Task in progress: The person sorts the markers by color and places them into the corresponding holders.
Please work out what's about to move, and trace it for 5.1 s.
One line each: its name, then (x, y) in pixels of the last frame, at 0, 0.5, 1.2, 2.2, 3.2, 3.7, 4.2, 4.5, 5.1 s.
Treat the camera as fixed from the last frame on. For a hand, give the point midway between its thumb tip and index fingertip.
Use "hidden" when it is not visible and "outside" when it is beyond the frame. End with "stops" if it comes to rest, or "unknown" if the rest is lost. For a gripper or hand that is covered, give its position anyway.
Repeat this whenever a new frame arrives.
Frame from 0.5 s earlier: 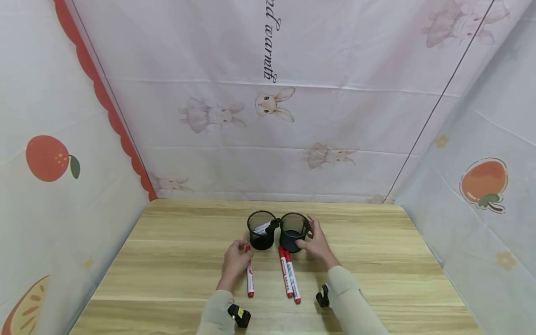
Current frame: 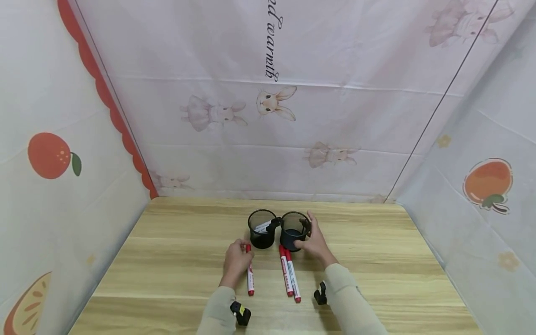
red-capped white marker: (250, 270) (248, 270) (249, 271) (250, 265) (251, 257) (256, 251) (260, 244) (264, 240) (267, 230)
left hand: (247, 248) (245, 252) (246, 251) (247, 243) (248, 235) (247, 229) (249, 226) stops

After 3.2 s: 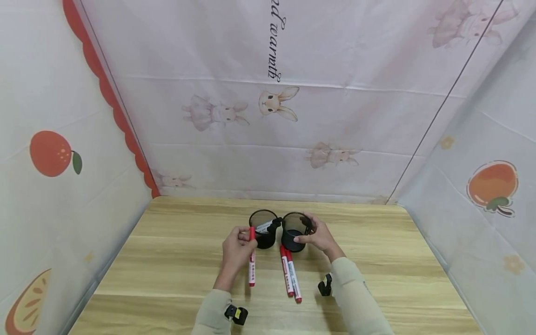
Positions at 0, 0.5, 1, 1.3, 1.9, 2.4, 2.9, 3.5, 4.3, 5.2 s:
red-capped white marker: (252, 257) (257, 251) (261, 244) (265, 240) (268, 230) (274, 227) (282, 225) (288, 230) (291, 232) (294, 234)
left hand: (249, 235) (248, 229) (250, 226) (253, 224) (253, 224) (261, 222) (269, 220) (281, 222) (285, 227) (287, 229)

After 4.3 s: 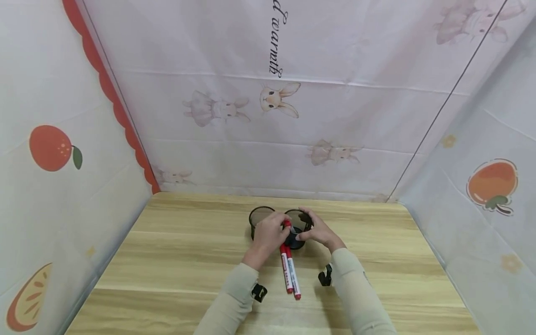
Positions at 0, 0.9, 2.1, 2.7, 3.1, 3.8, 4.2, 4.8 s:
left hand: (285, 223) (287, 226) (279, 251) stops

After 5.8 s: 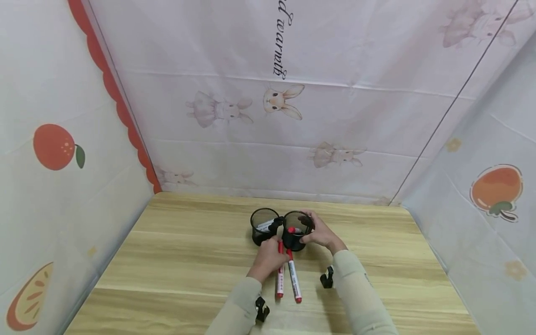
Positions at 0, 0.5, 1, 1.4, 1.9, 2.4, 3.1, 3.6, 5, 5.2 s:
red-capped white marker: (281, 270) (280, 267) (280, 265) (280, 263) (280, 261) (282, 257) (282, 244) (282, 236) (283, 218) (283, 218)
left hand: (281, 249) (279, 244) (281, 242) (279, 239) (280, 236) (280, 233) (276, 223) (273, 216) (269, 210) (268, 210)

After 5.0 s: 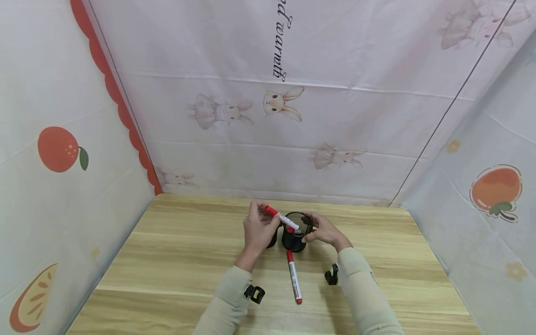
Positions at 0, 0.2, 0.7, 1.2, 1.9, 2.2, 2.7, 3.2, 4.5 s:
red-capped white marker: (283, 219) (283, 219) (285, 220) (286, 220) (289, 221) (291, 222) (291, 226) stops
left hand: (268, 211) (268, 211) (271, 213) (272, 213) (276, 214) (280, 216) (283, 214) (283, 215) (289, 240)

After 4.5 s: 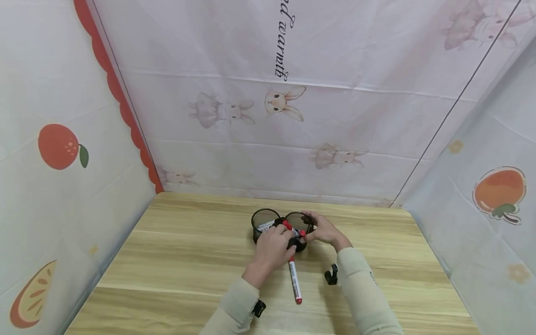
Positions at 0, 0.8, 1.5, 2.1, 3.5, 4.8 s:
red-capped white marker: (295, 277) (295, 277) (295, 277) (294, 276) (289, 278) (287, 253)
left hand: (290, 240) (289, 250) (288, 257) (288, 262) (291, 260) (286, 238)

